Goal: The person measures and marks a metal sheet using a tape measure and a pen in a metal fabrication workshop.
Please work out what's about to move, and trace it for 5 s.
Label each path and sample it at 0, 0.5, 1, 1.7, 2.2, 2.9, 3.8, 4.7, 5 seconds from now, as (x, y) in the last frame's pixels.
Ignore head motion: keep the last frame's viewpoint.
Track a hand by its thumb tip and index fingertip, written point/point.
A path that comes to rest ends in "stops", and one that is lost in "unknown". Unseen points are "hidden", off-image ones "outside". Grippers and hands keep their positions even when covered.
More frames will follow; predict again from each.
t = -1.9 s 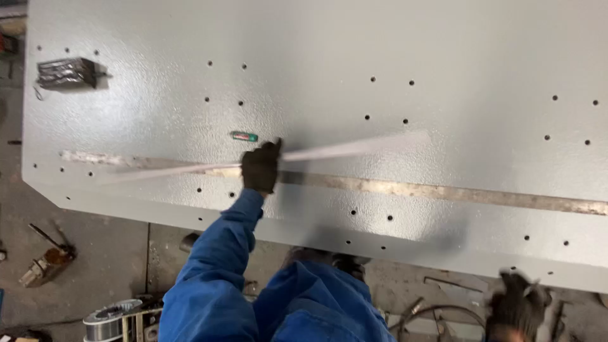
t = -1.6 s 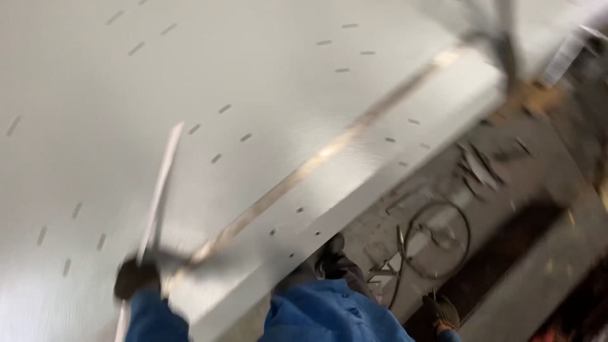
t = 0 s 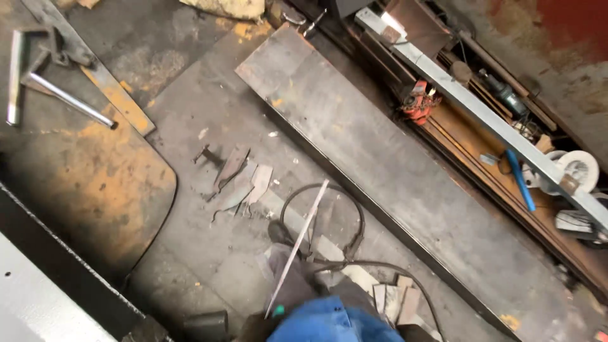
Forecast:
white measuring tape strip: (296, 249) (298, 212) (286, 146) (272, 72) (277, 117) (273, 116) (257, 123) stops
green marking pen: (278, 311) hidden hidden (275, 72) (268, 75) stops
left hand: (281, 305)/(278, 307) (280, 259)/(275, 264) unknown

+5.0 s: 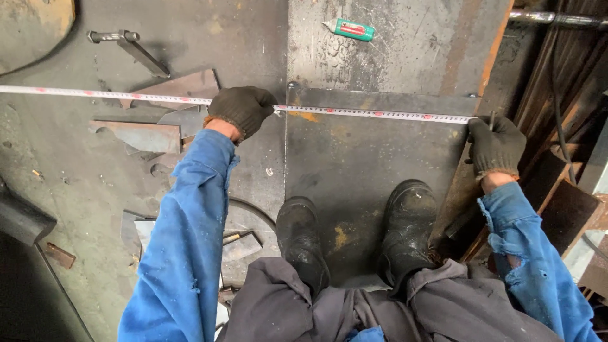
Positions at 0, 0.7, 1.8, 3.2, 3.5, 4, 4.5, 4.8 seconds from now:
white measuring tape strip: (228, 104) (237, 103) (252, 107) (252, 107) (252, 106) (252, 106) (248, 107) (233, 102)
right hand: (475, 120)/(472, 126) (481, 120)/(482, 125) (485, 124)/(483, 125) (483, 121)/(480, 125) (484, 122)/(480, 126) (483, 123)/(480, 127) (482, 124)/(479, 127) (493, 123)/(489, 119)

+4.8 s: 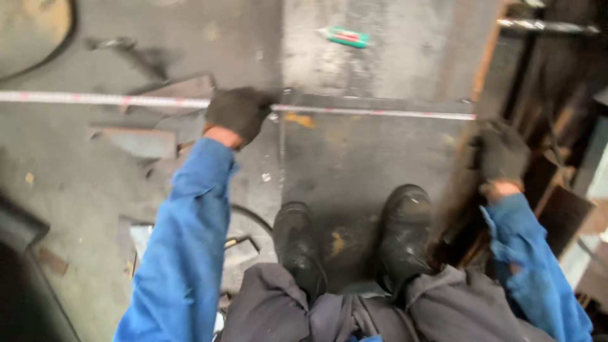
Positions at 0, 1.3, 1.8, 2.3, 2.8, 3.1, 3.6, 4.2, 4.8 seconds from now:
white measuring tape strip: (228, 105) (356, 237) (472, 256) (496, 239) (467, 219) (454, 222) (295, 209) (284, 219) (280, 207)
gray notched metal template with rusty edge: (138, 142) (138, 142) (138, 130) (164, 172) (351, 183) (352, 162) stops
thin metal scriber: hidden hidden hidden hidden hidden (473, 217) (469, 172) (465, 128) (457, 126)
left hand: (268, 109)/(273, 102) (193, 157)/(191, 156) (181, 133)/(184, 139) (174, 207)/(180, 209) (302, 217)/(301, 212) (299, 183)/(305, 171) (278, 233)/(280, 226) (268, 227)/(269, 226) (274, 213)/(275, 214)
right hand: (486, 127)/(482, 123) (487, 95)/(474, 95) outside (558, 224)/(541, 216) (477, 215)/(466, 215) (454, 215)/(443, 227) (435, 159)/(427, 152) (449, 130)/(451, 119) (445, 133)/(447, 125)

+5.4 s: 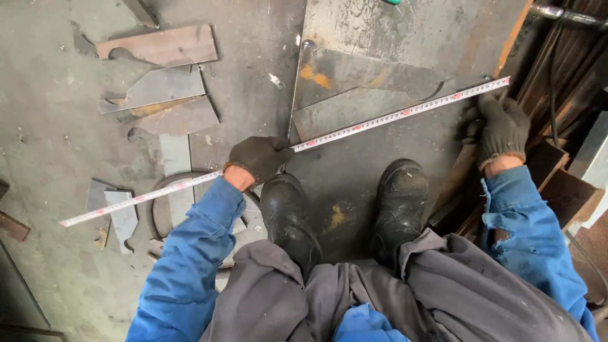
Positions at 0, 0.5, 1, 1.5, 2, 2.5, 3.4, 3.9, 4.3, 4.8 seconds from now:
green marking pen: (391, 2) (391, 2) (391, 2) (391, 2) (391, 2) (391, 2) (391, 2) (391, 2) outside (473, 22)
thin metal scriber: (502, 96) (491, 87) (498, 81) (500, 80) (489, 85) (484, 88) (434, 135) (408, 159) stops
left hand: (290, 152)/(286, 149) (287, 153)/(284, 150) (294, 146)/(292, 139) (292, 146)/(292, 139) (300, 145)/(297, 136) stops
right hand: (487, 96)/(479, 99) (471, 91)/(493, 70) (476, 87)/(502, 66) (479, 88)/(497, 66) (477, 88)/(503, 63) (471, 91)/(509, 62) (471, 112)/(497, 89) (469, 45)/(486, 18) (386, 11)/outside (496, 24)/(492, 16)

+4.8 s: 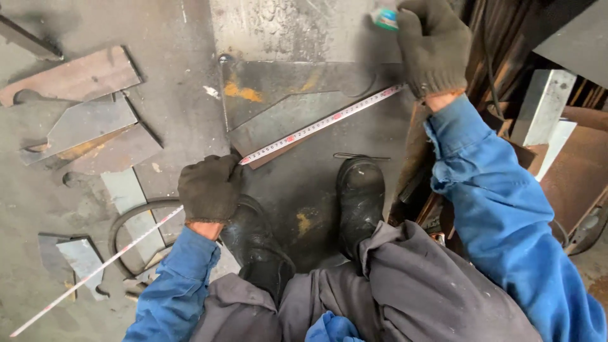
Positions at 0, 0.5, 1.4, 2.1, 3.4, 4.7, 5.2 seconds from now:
green marking pen: (387, 19) (422, 17) (420, 13) (426, 67) (432, 72) stops
right hand: (409, 19)/(405, 9) (405, 11)/(415, 9) (401, 14)/(409, 23) (411, 67)/(425, 42) (415, 75)/(431, 48) (417, 73)/(428, 49) (419, 72)/(429, 48)

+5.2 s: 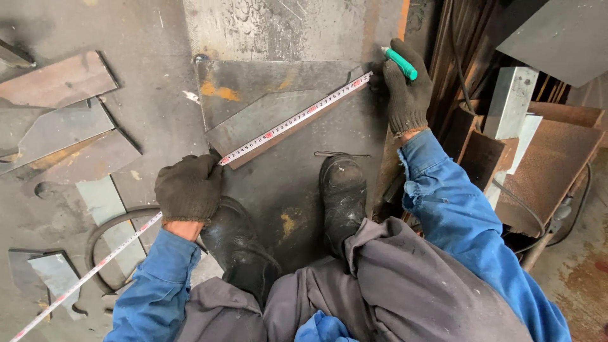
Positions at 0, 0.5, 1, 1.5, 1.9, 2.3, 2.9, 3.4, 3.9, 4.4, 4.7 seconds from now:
white measuring tape strip: (215, 167) (216, 167) (216, 166) (216, 166) (216, 166) (217, 165) (217, 165) (218, 165) (183, 154) (136, 169) (125, 177)
green marking pen: (400, 63) (399, 57) (389, 20) (379, 14) (378, 18) (383, 16) (383, 17) (467, 30) (326, 127) (326, 29) outside
gray notched metal template with rusty edge: (270, 120) (270, 120) (270, 120) (270, 120) (270, 120) (270, 120) (270, 120) (270, 120) (281, 119) (280, 40) outside
left hand: (222, 166)/(216, 161) (222, 166)/(215, 163) (222, 166)/(216, 162) (223, 167)/(217, 160) (223, 167)/(217, 161) (223, 166)/(216, 160) (223, 166)/(216, 160) (222, 166)/(217, 160) (182, 163)/(170, 156) (139, 186)/(131, 179) (114, 194)/(104, 181)
right hand: (389, 64)/(397, 42) (392, 55)/(395, 38) (380, 15)/(388, 6) (366, 12)/(371, 4) (364, 19)/(370, 15) (369, 18)/(371, 12) (368, 17)/(373, 14) (459, 27)/(452, 23) (326, 118)/(320, 93) (318, 37)/(335, 21) outside

